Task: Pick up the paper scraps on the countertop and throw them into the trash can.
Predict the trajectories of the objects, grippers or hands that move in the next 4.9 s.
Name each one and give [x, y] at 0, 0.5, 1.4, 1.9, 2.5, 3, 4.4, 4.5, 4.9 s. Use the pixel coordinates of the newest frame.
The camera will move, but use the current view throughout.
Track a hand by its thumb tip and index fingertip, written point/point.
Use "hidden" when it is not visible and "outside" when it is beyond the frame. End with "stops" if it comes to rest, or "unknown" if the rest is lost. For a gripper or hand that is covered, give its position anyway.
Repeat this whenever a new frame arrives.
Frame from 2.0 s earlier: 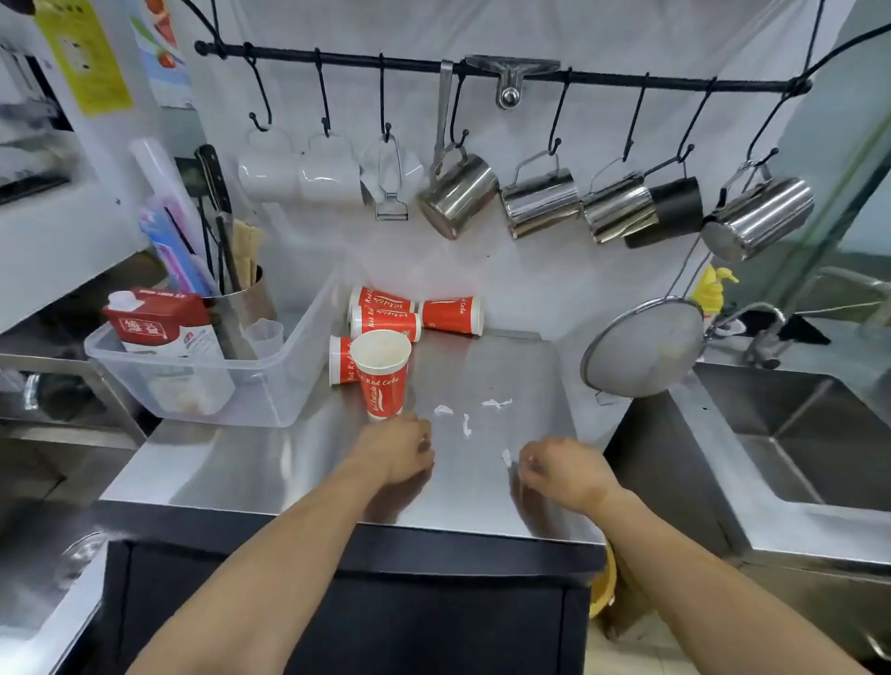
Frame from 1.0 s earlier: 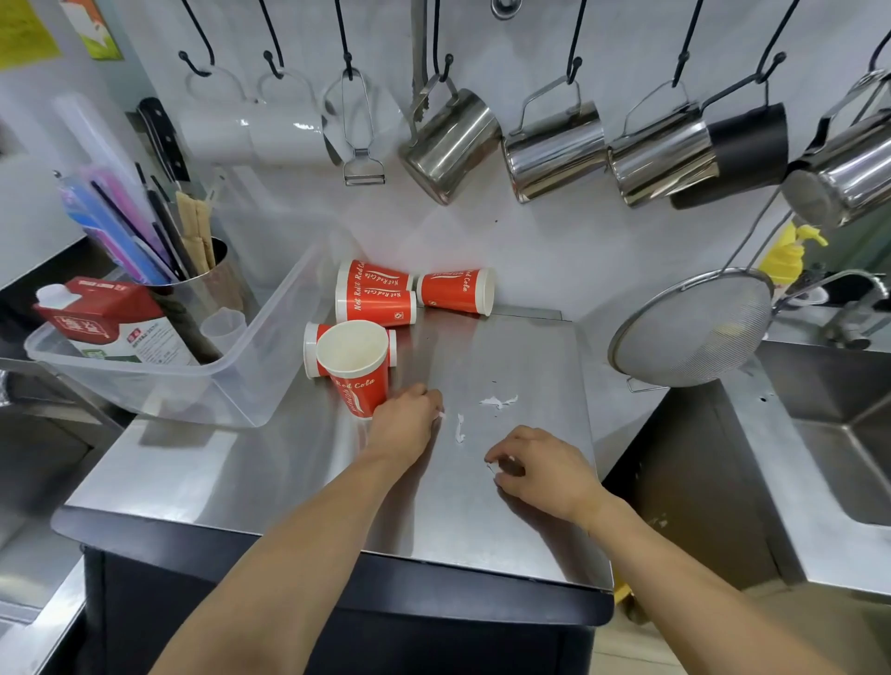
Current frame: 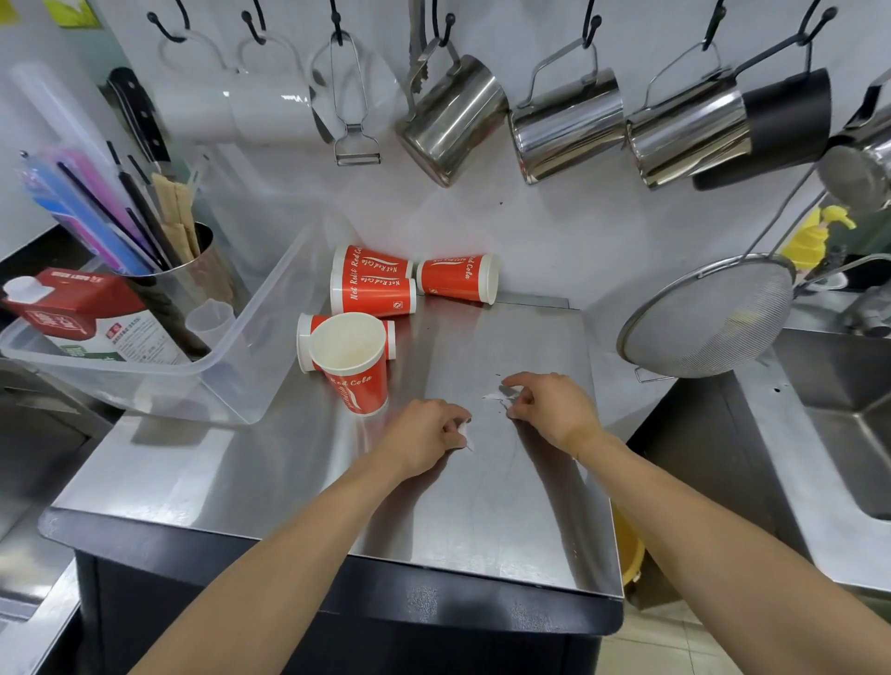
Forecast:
white paper scrap: [464, 434] [465, 442] [598, 637] outside outside outside outside outside outside
white paper scrap: [500, 397] [497, 405] [603, 593] outside outside hidden outside outside outside
left hand: [463, 434]/[467, 415] [459, 428]/[462, 432] [515, 567]/[520, 575] outside outside outside outside outside outside
right hand: [511, 405]/[503, 382] [511, 395]/[510, 399] [615, 608]/[612, 612] outside outside unknown

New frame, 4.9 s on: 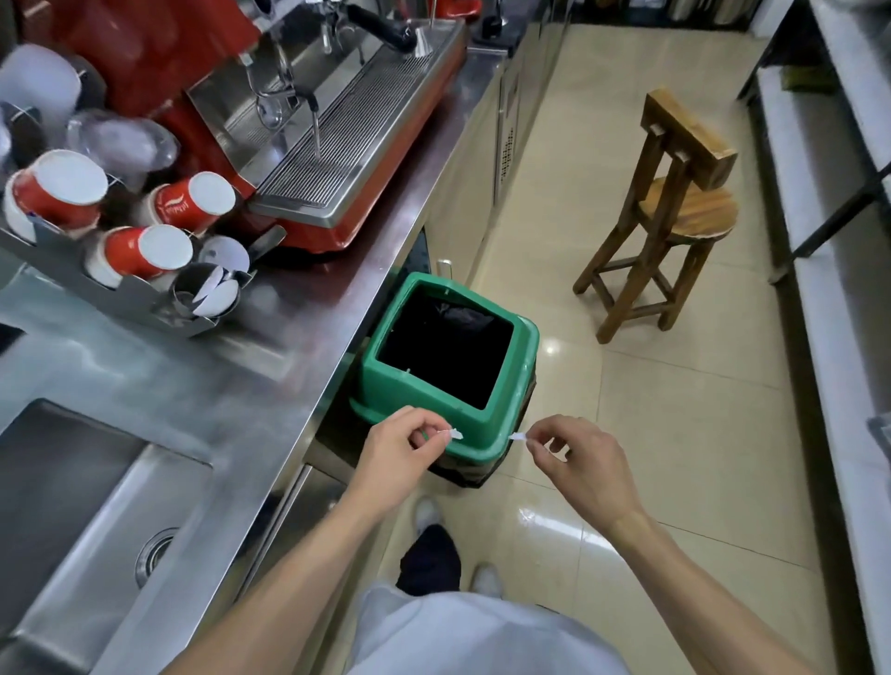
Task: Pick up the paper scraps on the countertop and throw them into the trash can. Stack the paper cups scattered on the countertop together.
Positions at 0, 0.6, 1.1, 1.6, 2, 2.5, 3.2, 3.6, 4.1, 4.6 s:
white paper scrap: [455, 434] [433, 341] [435, 336] [449, 357] [445, 366] [442, 366] hidden hidden hidden hidden
white paper scrap: [518, 437] [477, 345] [472, 338] [467, 362] [463, 362] hidden hidden hidden hidden hidden
left hand: [448, 433]/[452, 434] [426, 342]/[429, 337] [430, 341]/[432, 335] [444, 357]/[444, 357] [433, 365]/[441, 365] [438, 370]/[433, 366] [430, 291]/[419, 286] [406, 273]/[388, 269] [338, 350]/[308, 346] [180, 651]/[133, 661]
right hand: [530, 441]/[526, 443] [487, 348]/[483, 347] [481, 342]/[480, 341] [476, 357]/[475, 361] [473, 358]/[474, 361] [462, 366]/[467, 363] [464, 280]/[465, 277] [469, 242]/[457, 228] [408, 286]/[385, 271] [252, 480]/[207, 476]

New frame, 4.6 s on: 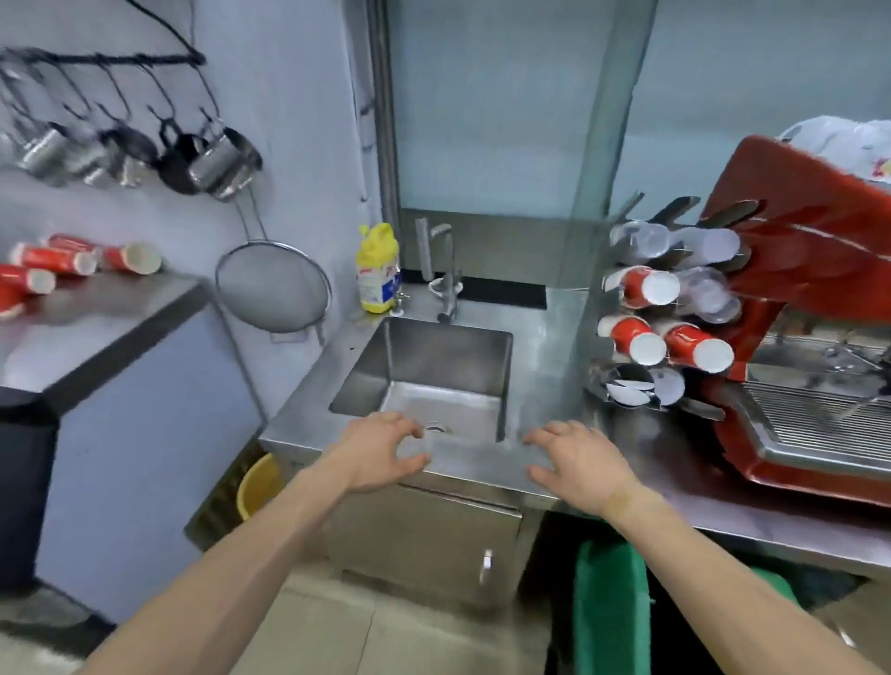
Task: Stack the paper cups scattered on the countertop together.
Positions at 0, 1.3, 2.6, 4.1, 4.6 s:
red paper cup: [7, 301] [7, 301] [7, 301] [8, 297] outside
left hand: [419, 456]/[410, 436] outside outside outside outside
right hand: [514, 461]/[508, 433] outside/[0, 399] outside/[7, 279] [10, 296]/[15, 274] [30, 304]/[38, 267]

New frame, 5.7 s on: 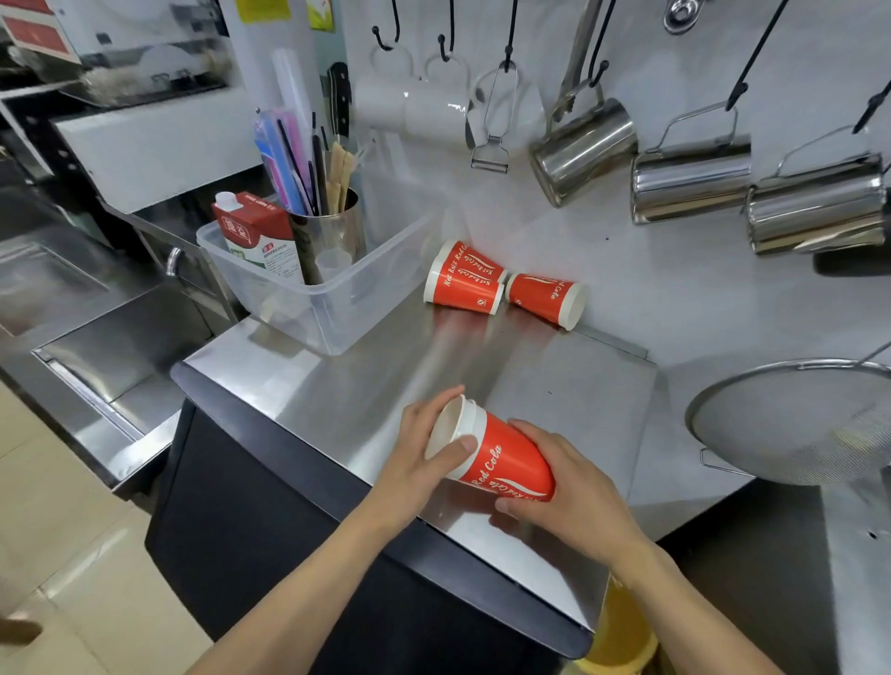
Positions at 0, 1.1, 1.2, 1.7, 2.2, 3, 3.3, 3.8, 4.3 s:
red paper cup: [452, 431] [528, 351] [527, 352] [521, 354] [508, 387] hidden hidden hidden hidden
red paper cup: [504, 459] [546, 371] [545, 371] [540, 373] [530, 409] [517, 475] [528, 480] [569, 444] [616, 423]
red paper cup: [464, 291] [466, 290] [466, 290] [471, 294] [454, 341] [475, 435] [496, 441] [538, 411] [583, 397]
left hand: [472, 436]/[461, 386] [461, 289]/[432, 276] [454, 283]/[420, 269] [449, 285]/[447, 286] [418, 303]/[418, 308] [470, 421]/[475, 380] [512, 437]/[514, 395] [550, 399]/[553, 367] [562, 332]/[562, 292]
right hand: [493, 508]/[512, 418] [515, 396]/[548, 327] [515, 395]/[547, 328] [509, 400]/[544, 332] [496, 438]/[527, 362] [482, 512]/[507, 411] [490, 510]/[518, 410] [527, 468]/[562, 382] [577, 444]/[620, 377]

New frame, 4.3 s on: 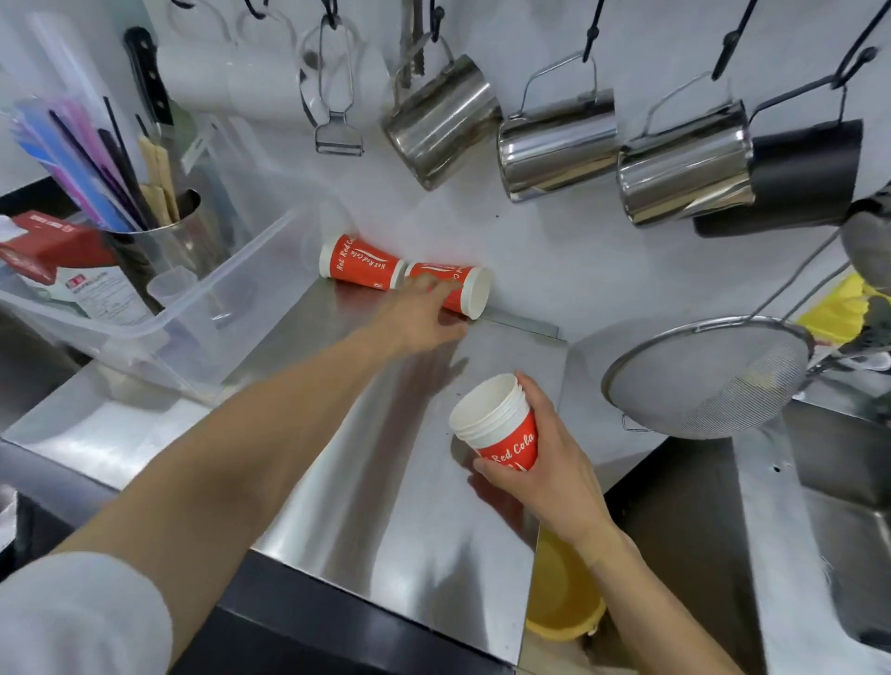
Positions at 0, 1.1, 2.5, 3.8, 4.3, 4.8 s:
red paper cup: [508, 440] [504, 437] [411, 494] [466, 404] [465, 411] [423, 475]
red paper cup: [452, 288] [432, 295] [374, 453] [440, 370] [441, 372] [393, 427]
red paper cup: [362, 263] [362, 263] [362, 263] [373, 265] [353, 298] [285, 395]
left hand: [462, 327]/[458, 282] [445, 312]/[418, 304] [375, 502]/[377, 428] [345, 262]/[321, 239] [321, 269]/[323, 267] [229, 363]/[233, 365]
right hand: [476, 463]/[516, 377] [471, 459]/[512, 378] [375, 535]/[393, 423] [439, 421]/[472, 346] [434, 431]/[469, 349] [389, 510]/[421, 405]

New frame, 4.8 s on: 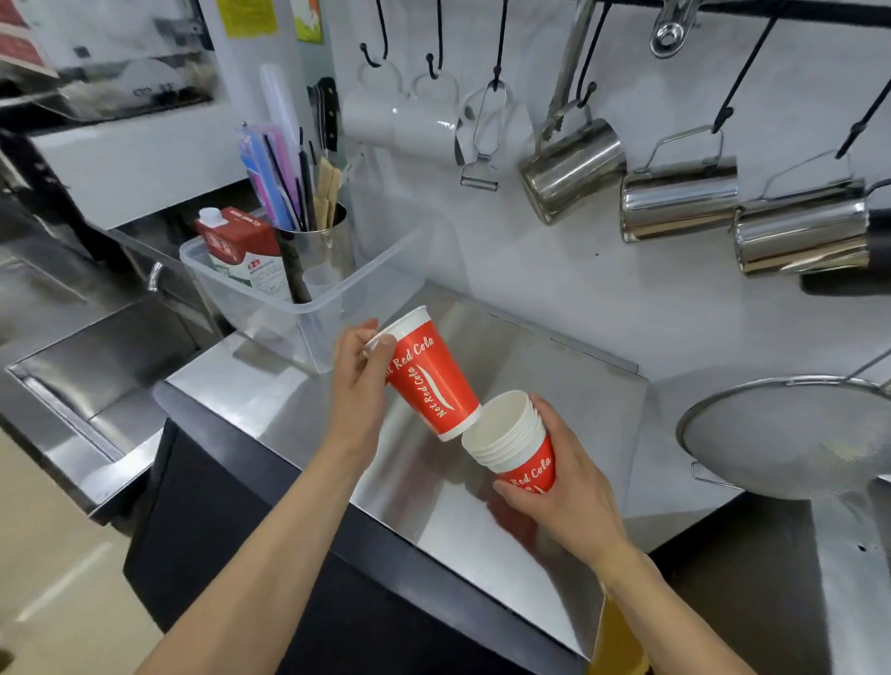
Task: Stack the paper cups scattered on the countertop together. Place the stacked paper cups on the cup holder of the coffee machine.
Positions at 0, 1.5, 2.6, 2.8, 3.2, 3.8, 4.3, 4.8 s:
red paper cup: [526, 465] [534, 503] outside outside outside outside hidden hidden
red paper cup: [426, 374] [490, 455] [611, 571] outside outside hidden hidden hidden
left hand: [390, 340]/[390, 343] [494, 488]/[479, 497] [582, 665]/[576, 571] outside/[646, 660] outside unknown
right hand: [492, 491]/[531, 403] [499, 537]/[521, 430] [614, 670]/[666, 607] outside outside unknown

